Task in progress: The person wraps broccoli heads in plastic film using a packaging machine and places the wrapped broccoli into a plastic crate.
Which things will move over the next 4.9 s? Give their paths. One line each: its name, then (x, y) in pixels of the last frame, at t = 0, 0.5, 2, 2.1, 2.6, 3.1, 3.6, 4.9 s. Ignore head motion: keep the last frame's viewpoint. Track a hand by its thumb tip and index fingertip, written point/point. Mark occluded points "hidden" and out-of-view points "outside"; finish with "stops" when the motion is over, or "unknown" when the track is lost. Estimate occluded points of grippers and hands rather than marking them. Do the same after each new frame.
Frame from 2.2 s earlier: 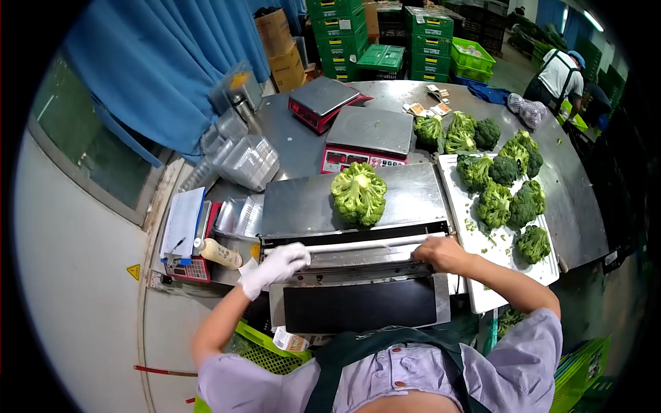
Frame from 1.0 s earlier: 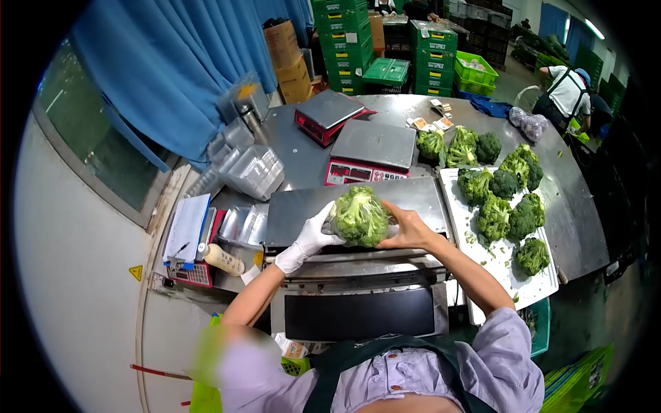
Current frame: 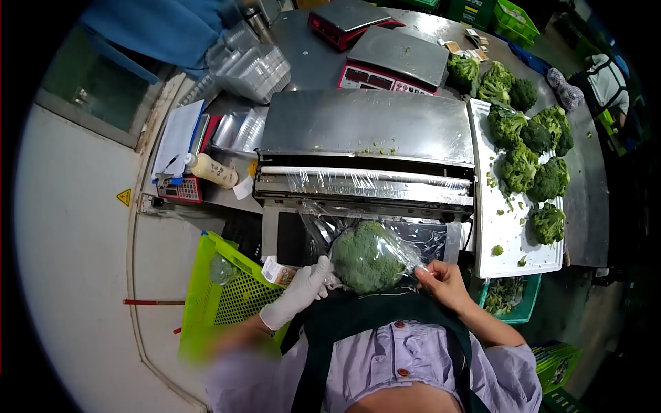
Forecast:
broccoli head: (368, 257) (377, 261) (396, 334) (404, 331) (367, 310) (216, 315) (220, 297) hidden
clear plastic film: (368, 246) (374, 253) (396, 330) (404, 328) (361, 315) (218, 314) (221, 296) hidden
left hand: (322, 256)/(338, 274) (324, 235)/(319, 241) (367, 249)/(382, 247) (336, 233)/(353, 226) (370, 336)/(346, 280) (205, 313)/(206, 315) (209, 290)/(207, 293) (273, 214)/(257, 206)
right hand: (415, 271)/(422, 283) (429, 247)/(435, 259) (317, 340)/(321, 338) (331, 338)/(335, 342) (360, 287)/(360, 293) (341, 285)/(339, 293) (336, 286)/(335, 293) (562, 219)/(571, 219)

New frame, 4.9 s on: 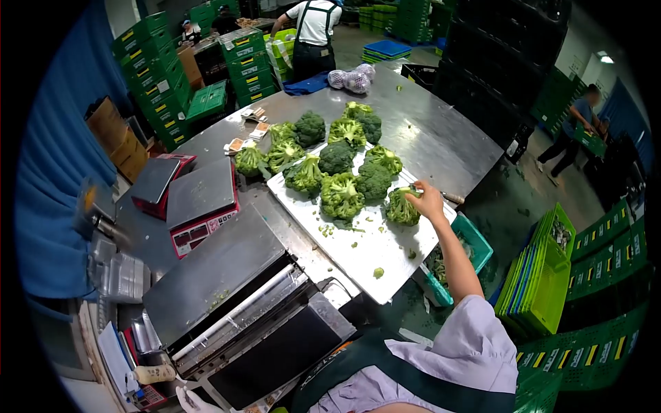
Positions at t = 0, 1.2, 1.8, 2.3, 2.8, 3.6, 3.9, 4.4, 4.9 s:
broccoli head: (404, 206) (227, 190) (193, 194) (193, 197) (197, 191) (249, 318) (309, 319) (343, 310) (339, 313)
broccoli leaf: hidden hidden hidden hidden (182, 196) (216, 356) (270, 345) (386, 226) (392, 230)
left hand: (187, 389)/(177, 389) (273, 356)/(267, 354) (269, 355)/(265, 355) (270, 356)/(265, 354) (269, 355)/(265, 353) (233, 340)/(223, 324) (295, 327)/(283, 310) (334, 315)/(321, 292) (331, 321)/(314, 300)
right hand: (405, 195)/(415, 184) (227, 181)/(231, 167) (194, 189)/(185, 170) (193, 187)/(189, 185) (195, 184)/(196, 182) (244, 293)/(240, 284) (312, 299)/(312, 290) (405, 243)/(420, 247) (350, 198)/(354, 185)

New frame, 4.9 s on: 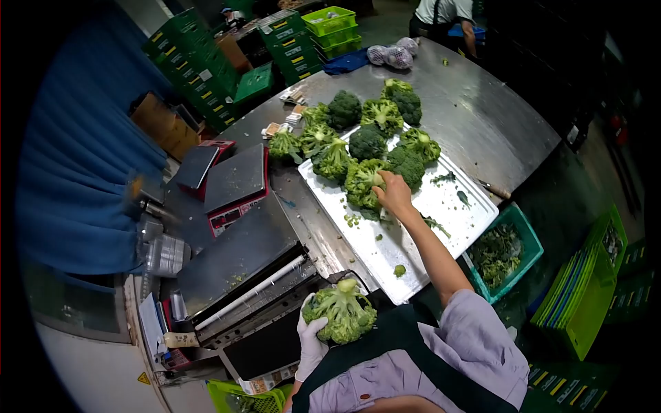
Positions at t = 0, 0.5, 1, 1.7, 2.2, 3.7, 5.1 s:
broccoli head: (340, 312) (338, 310) (344, 304) (367, 267) (371, 266) (388, 254) (388, 254)
broccoli head: (344, 109) (344, 109) (344, 109) (341, 111) (348, 111) (362, 220) (345, 180)
left hand: (324, 320)/(316, 296) (321, 318)/(312, 294) (328, 309)/(317, 286) (353, 259)/(337, 249) (355, 258)/(340, 248) (341, 242)/(338, 225) (322, 299)/(317, 289)
right hand: (373, 189)/(379, 174) (381, 176)/(386, 162) (393, 173)/(408, 159) (338, 112)/(338, 89) (344, 108)/(346, 88) (382, 249)/(371, 220) (345, 188)/(353, 154)

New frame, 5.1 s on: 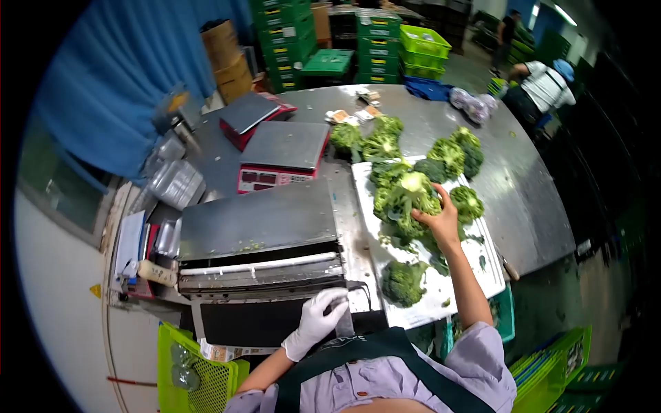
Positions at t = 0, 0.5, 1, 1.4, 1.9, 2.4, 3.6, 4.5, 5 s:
broccoli head: (410, 204) (293, 142) (299, 142) (300, 141) (258, 163) (230, 227) (242, 221) (273, 343) (273, 340)
clear plastic film: hidden hidden hidden hidden hidden (238, 280) (244, 232) (258, 334) (258, 337)
left hand: (345, 303)/(345, 292) (304, 323)/(302, 321) (304, 322)/(298, 319) (304, 322)/(298, 319) (302, 325)/(298, 321) (211, 290)/(213, 282) (234, 253)/(222, 210) (228, 328)/(258, 347) (210, 325)/(211, 329)
right hand: (412, 213)/(429, 186) (292, 140)/(310, 125) (294, 130)/(312, 109) (298, 138)/(311, 114) (263, 162)/(268, 138) (266, 242)/(245, 225) (258, 248)/(262, 200) (290, 325)/(303, 338) (317, 308)/(327, 325)

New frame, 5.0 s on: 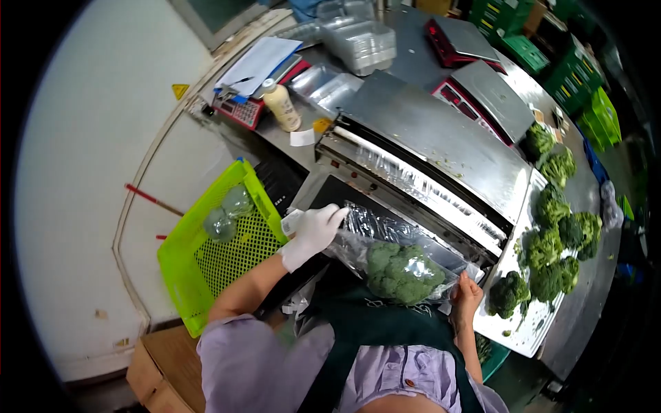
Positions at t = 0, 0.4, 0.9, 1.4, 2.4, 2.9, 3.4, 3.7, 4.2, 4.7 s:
broccoli head: (403, 273) (415, 282) (377, 339) (381, 332) (191, 250) (206, 237) stops
broccoli head: (546, 282) (546, 282) (546, 282) (546, 282) (546, 282) (546, 282) (546, 282) (551, 282) (552, 298) (549, 185)
clear plastic film: (393, 260) (415, 280) (383, 334) (377, 335) (189, 250) hidden hidden hidden hidden hidden
left hand: (346, 212)/(340, 216) (417, 240)/(420, 237) (403, 289)/(407, 309) (327, 287)/(338, 298) (184, 250)/(185, 250) (193, 236)/(198, 234) unknown
right hand: (465, 272)/(460, 292) (445, 263)/(447, 280) (415, 269)/(431, 261) (370, 294)/(351, 309) (299, 269)/(300, 261) (315, 272)/(318, 268) unknown

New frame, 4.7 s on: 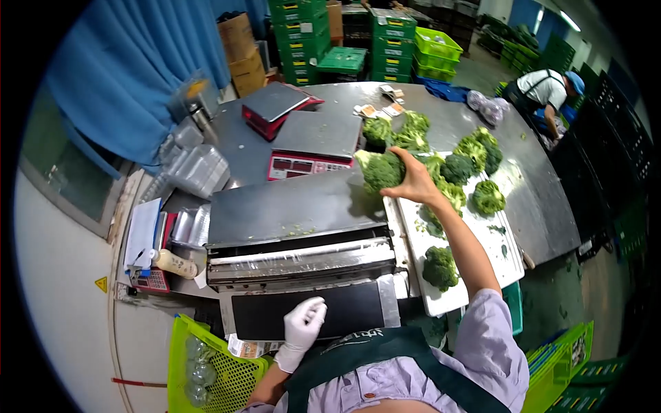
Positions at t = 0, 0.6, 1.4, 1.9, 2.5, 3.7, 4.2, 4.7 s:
broccoli head: (381, 171) (329, 139) (336, 137) (316, 216) (341, 269) (346, 280) (360, 274) (374, 273)
left hand: (321, 308)/(320, 300) (323, 310)/(320, 307) (323, 310)/(320, 308) (292, 268)/(279, 243) (340, 275)/(328, 255) (354, 280)/(324, 267) (369, 277)/(337, 261) (387, 277)/(350, 257)
right hand: (384, 191)/(390, 148) (338, 151)/(322, 117) (334, 149)/(330, 130) (338, 249)/(330, 215) (448, 201)/(454, 189) (456, 184)/(453, 157) (472, 187)/(480, 166) (500, 214)/(504, 203)

